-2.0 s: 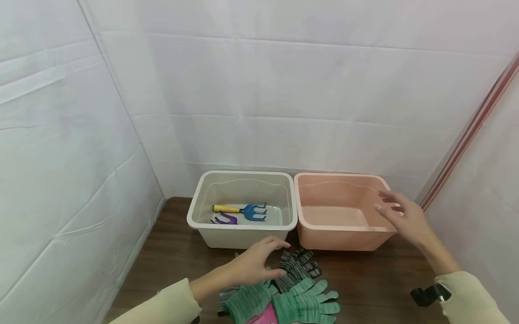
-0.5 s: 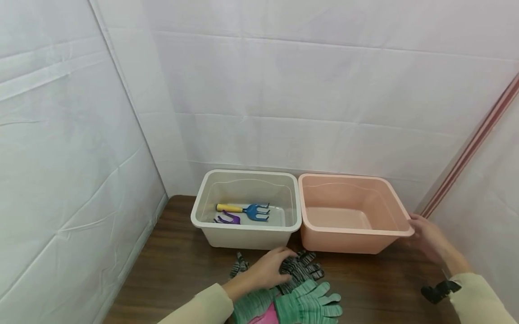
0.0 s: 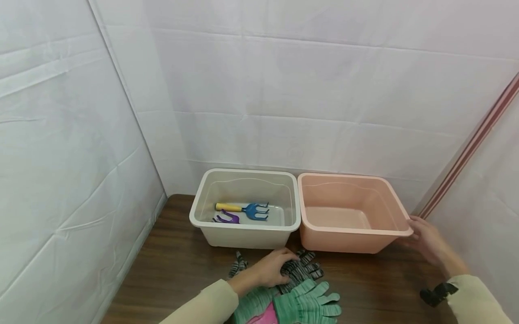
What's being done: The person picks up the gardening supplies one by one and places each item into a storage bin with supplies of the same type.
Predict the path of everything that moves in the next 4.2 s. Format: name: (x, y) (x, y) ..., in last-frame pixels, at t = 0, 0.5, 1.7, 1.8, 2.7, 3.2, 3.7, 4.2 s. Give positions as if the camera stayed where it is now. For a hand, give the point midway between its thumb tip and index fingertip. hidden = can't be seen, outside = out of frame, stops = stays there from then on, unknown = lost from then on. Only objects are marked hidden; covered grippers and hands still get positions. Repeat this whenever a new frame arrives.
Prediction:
black and gray striped glove: (301, 269) (302, 269) (301, 272) (300, 271) (303, 263) (304, 259) (307, 256) (310, 250)
left hand: (289, 264) (290, 265) (287, 265) (287, 264) (291, 257) (292, 253) (296, 250) (299, 245)

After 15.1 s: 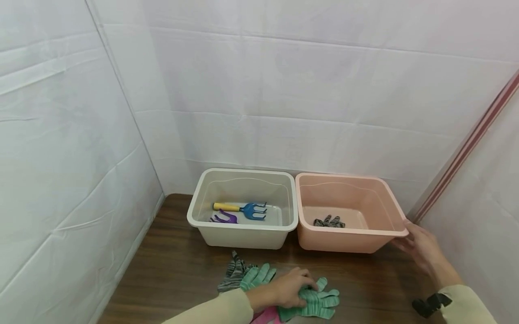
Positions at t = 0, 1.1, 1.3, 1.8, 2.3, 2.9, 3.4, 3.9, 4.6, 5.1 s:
green knit glove: (311, 302) (312, 294) (312, 289) (314, 280) (313, 273) (317, 261) (322, 254) (323, 245) (325, 227) (324, 214)
left hand: (306, 292) (307, 281) (308, 277) (310, 267) (308, 260) (311, 250) (316, 242) (316, 234) (318, 218) (315, 206)

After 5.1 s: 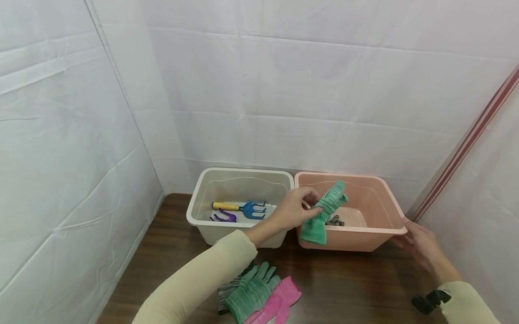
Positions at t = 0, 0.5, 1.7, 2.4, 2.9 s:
green knit glove: (323, 212) (324, 200) (325, 198) (325, 198) (314, 215)
left hand: (314, 204) (314, 192) stops

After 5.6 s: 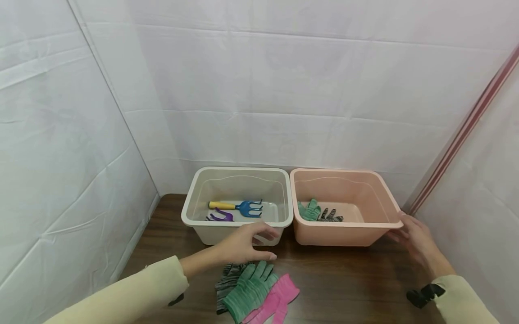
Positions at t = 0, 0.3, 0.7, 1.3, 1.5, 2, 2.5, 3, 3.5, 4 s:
left hand: (272, 241) (270, 248) (265, 257) (259, 266) (257, 266) (257, 272) (257, 277) (257, 277) (257, 275) (256, 269)

